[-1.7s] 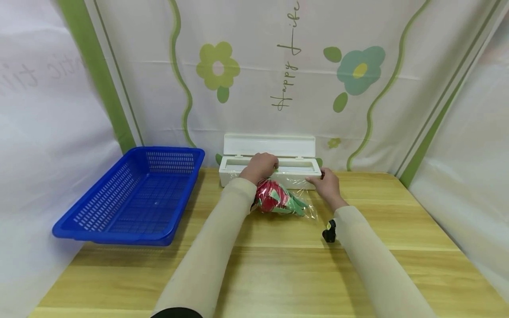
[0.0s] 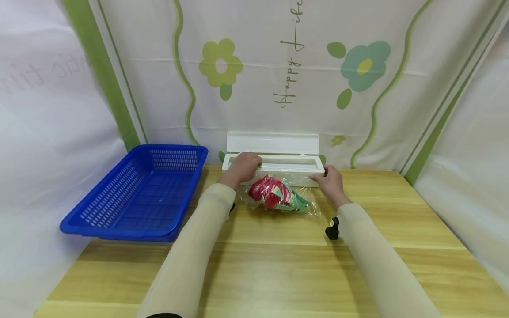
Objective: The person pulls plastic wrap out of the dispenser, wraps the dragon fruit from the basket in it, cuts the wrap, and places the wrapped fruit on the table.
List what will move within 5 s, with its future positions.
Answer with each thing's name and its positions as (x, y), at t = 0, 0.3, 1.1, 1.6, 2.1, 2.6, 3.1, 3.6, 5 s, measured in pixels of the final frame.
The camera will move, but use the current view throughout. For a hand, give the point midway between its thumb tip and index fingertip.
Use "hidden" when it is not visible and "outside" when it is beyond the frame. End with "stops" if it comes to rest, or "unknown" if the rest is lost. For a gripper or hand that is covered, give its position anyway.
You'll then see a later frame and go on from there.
small green cutter slider: (259, 167) (256, 167) (248, 166) (245, 166) hidden hidden hidden hidden hidden
left hand: (257, 167) (253, 167) (247, 166) (244, 166) (230, 166) (224, 166) (223, 166) (223, 167) (233, 166)

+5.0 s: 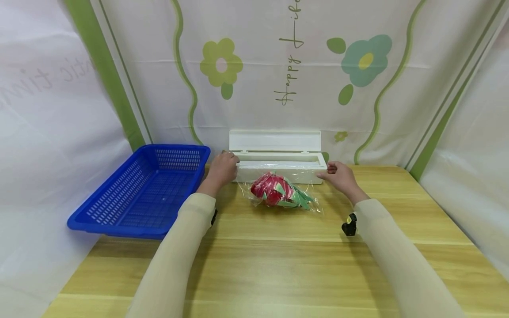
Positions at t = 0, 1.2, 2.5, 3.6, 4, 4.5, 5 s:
left hand: (235, 164) (240, 167) (237, 167) (234, 175) (236, 179) (237, 182) (239, 183)
right hand: (325, 169) (309, 169) (312, 172) (311, 188) (309, 194) (310, 196) (313, 192)

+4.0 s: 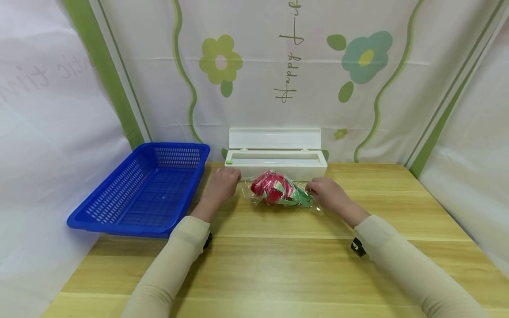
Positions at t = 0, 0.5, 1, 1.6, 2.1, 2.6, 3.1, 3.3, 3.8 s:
left hand: (236, 178) (237, 180) (239, 182) (259, 183) (265, 187) (263, 184) (259, 185) (257, 186) (251, 183)
right hand: (309, 193) (310, 194) (313, 191) (299, 189) (291, 194) (288, 194) stops

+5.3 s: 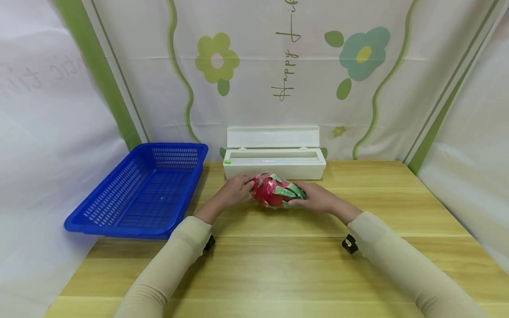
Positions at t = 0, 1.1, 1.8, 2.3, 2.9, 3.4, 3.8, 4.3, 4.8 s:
right hand: (288, 195) (308, 190) (303, 192) (309, 191) (311, 192) (308, 193) stops

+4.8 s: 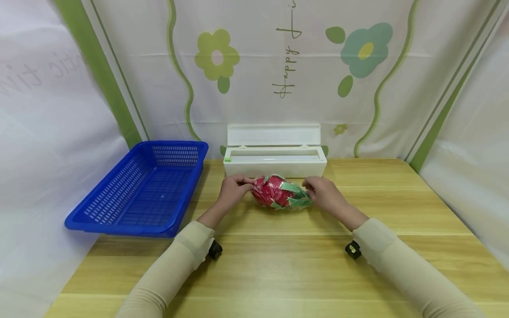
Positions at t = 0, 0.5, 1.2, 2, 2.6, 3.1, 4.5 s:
right hand: (307, 189) (304, 190) (303, 192) (301, 192) (300, 191) (298, 198) (299, 195)

